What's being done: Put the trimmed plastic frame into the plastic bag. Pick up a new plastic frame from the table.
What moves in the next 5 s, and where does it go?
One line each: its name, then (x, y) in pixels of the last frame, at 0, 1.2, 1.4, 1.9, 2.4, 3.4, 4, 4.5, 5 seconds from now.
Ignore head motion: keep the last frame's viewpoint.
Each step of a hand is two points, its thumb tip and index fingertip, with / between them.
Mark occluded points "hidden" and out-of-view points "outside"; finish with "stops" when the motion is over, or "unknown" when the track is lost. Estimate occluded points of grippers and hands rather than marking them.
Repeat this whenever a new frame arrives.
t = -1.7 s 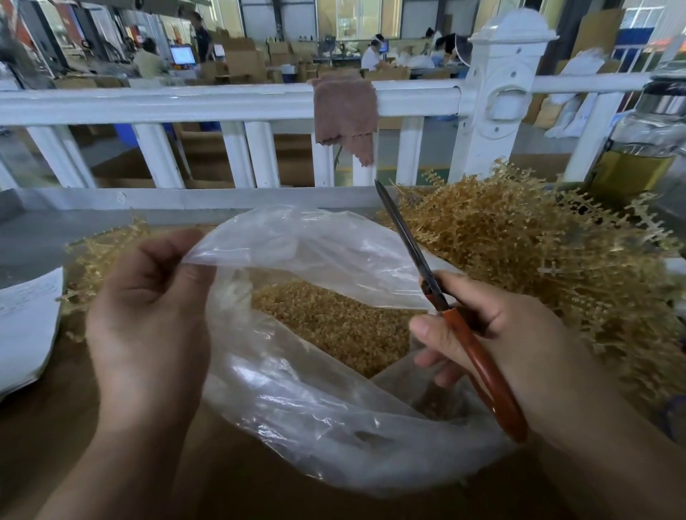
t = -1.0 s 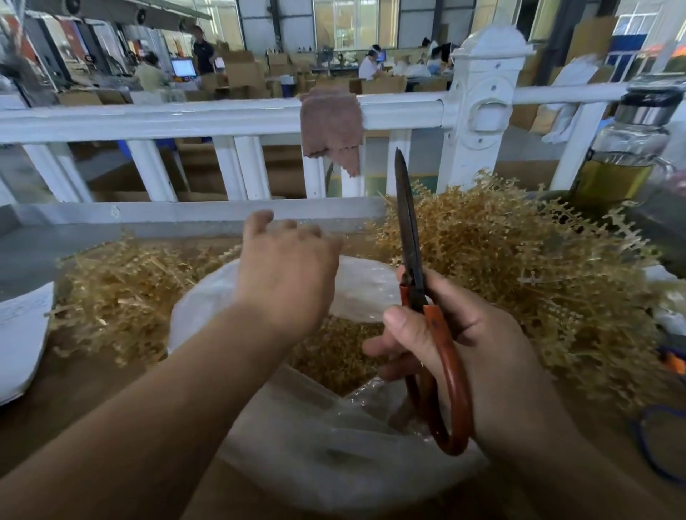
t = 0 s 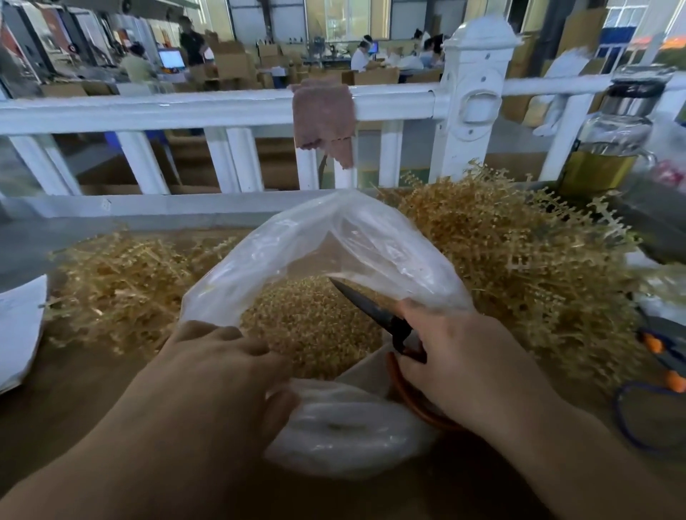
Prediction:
red-handled scissors: (405, 341) (412, 358) stops
amber branched plastic frame: hidden hidden (533, 237) (523, 210) (533, 237) (582, 172) (388, 293) (336, 299) (383, 322)
left hand: (295, 389)/(276, 404) (339, 329)/(342, 320) (339, 327)/(342, 321) (344, 332)/(349, 325) (343, 333)/(351, 327) (346, 336)/(351, 332) (297, 306)/(344, 272) (307, 308)/(310, 274) (350, 342)/(301, 244)
right hand: (384, 332)/(381, 295) (478, 248)/(464, 240) (504, 220)/(494, 213) (545, 148)/(537, 159) (511, 203)/(530, 169) (677, 76)/(666, 46) (479, 166)/(475, 136) (455, 225)/(442, 228) (361, 307)/(342, 279)

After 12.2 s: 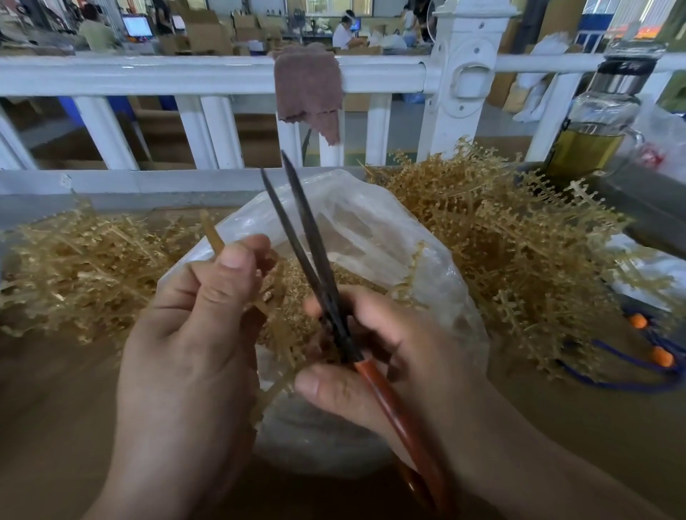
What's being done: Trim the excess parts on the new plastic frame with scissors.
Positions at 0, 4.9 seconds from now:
red-handled scissors: (352, 352) (418, 289)
amber branched plastic frame: (273, 316) (244, 293)
left hand: (233, 250)/(262, 264) (293, 271)/(282, 283)
right hand: (289, 385)/(295, 306) (360, 305)/(354, 252)

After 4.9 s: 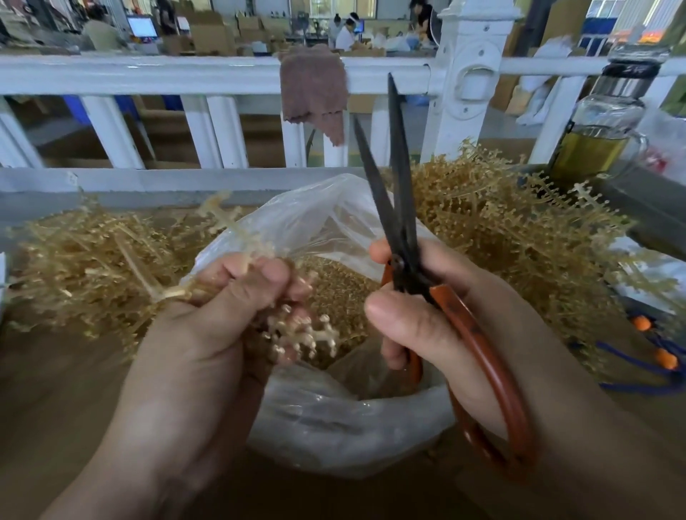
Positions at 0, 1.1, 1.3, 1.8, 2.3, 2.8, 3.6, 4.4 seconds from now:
red-handled scissors: (423, 287) (397, 341) (397, 343) (397, 342) (402, 335) (404, 337) (395, 341) (393, 340)
amber branched plastic frame: (252, 289) (249, 278) (250, 278) (250, 276) (250, 276) stops
left hand: (300, 269)/(289, 280) (278, 271)/(279, 276) (279, 269)/(278, 278) (283, 273)/(290, 279) (282, 265)/(298, 276) (278, 267)/(290, 278) (286, 263)/(288, 284) (287, 269)/(289, 283)
right hand: (367, 302)/(360, 251) (348, 394)/(360, 321) (348, 392)/(356, 318) (347, 396)/(348, 298) (353, 384)/(357, 301) (355, 377)/(357, 310) (354, 355)/(371, 333) (350, 349)/(372, 340)

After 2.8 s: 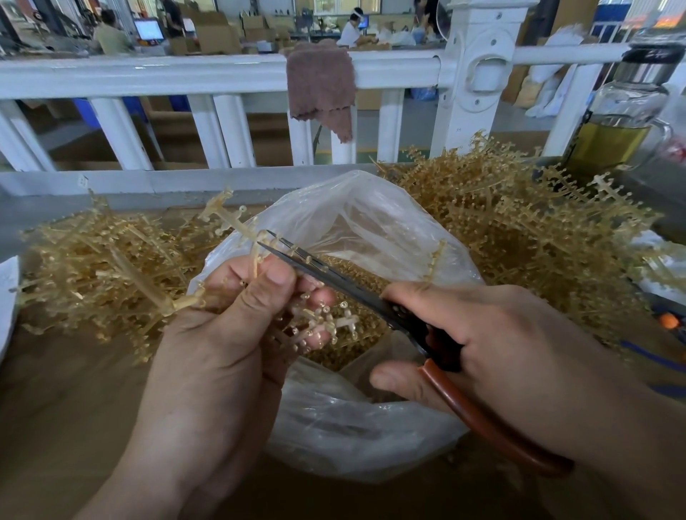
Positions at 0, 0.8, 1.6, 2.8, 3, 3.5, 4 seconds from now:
red-handled scissors: (422, 338) (412, 341) (411, 341) (401, 345) (400, 345) (396, 347) (394, 347)
left hand: (290, 266)/(302, 277) (298, 262)/(300, 284) (299, 268)/(302, 282) (278, 264)/(287, 273) (277, 264)/(285, 273) (278, 270)/(283, 277) (282, 267)/(288, 274)
right hand: (373, 380)/(372, 309) (371, 357)/(386, 333) (366, 351)/(388, 341) (357, 353)/(368, 328) (358, 351)/(372, 335) (353, 350)/(369, 337) (347, 360)/(351, 316)

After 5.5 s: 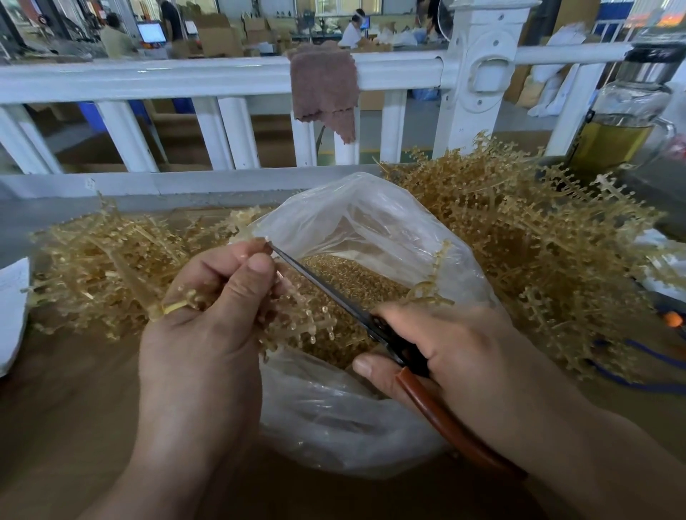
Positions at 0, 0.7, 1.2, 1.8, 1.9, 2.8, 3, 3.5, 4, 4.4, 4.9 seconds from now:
red-handled scissors: (399, 350) (400, 346) (401, 343) (398, 346) (398, 346) (423, 331) (425, 337) (414, 347) (433, 357) (429, 347) (427, 345)
amber branched plastic frame: (273, 300) (287, 303) (286, 303) (290, 309) (291, 308) (322, 273) (307, 295) (320, 317) (344, 341) (340, 334) (339, 331)
left hand: (262, 260)/(263, 256) (279, 245)/(295, 269) (265, 256)/(278, 270) (280, 265)/(296, 275) (275, 266)/(289, 270) (203, 225)/(231, 215) (266, 273)/(268, 245) (275, 259)/(273, 275) (302, 291)/(307, 317) (293, 277)/(301, 305) (292, 279)/(306, 302)
right hand: (359, 353)/(369, 338) (358, 364)/(365, 334) (361, 362)/(359, 317) (357, 356)/(360, 327) (356, 357)/(358, 327) (381, 340)/(402, 334) (381, 349)/(400, 342) (370, 357)/(392, 350) (391, 375)/(432, 371) (387, 377)/(413, 359) (389, 364)/(410, 351)

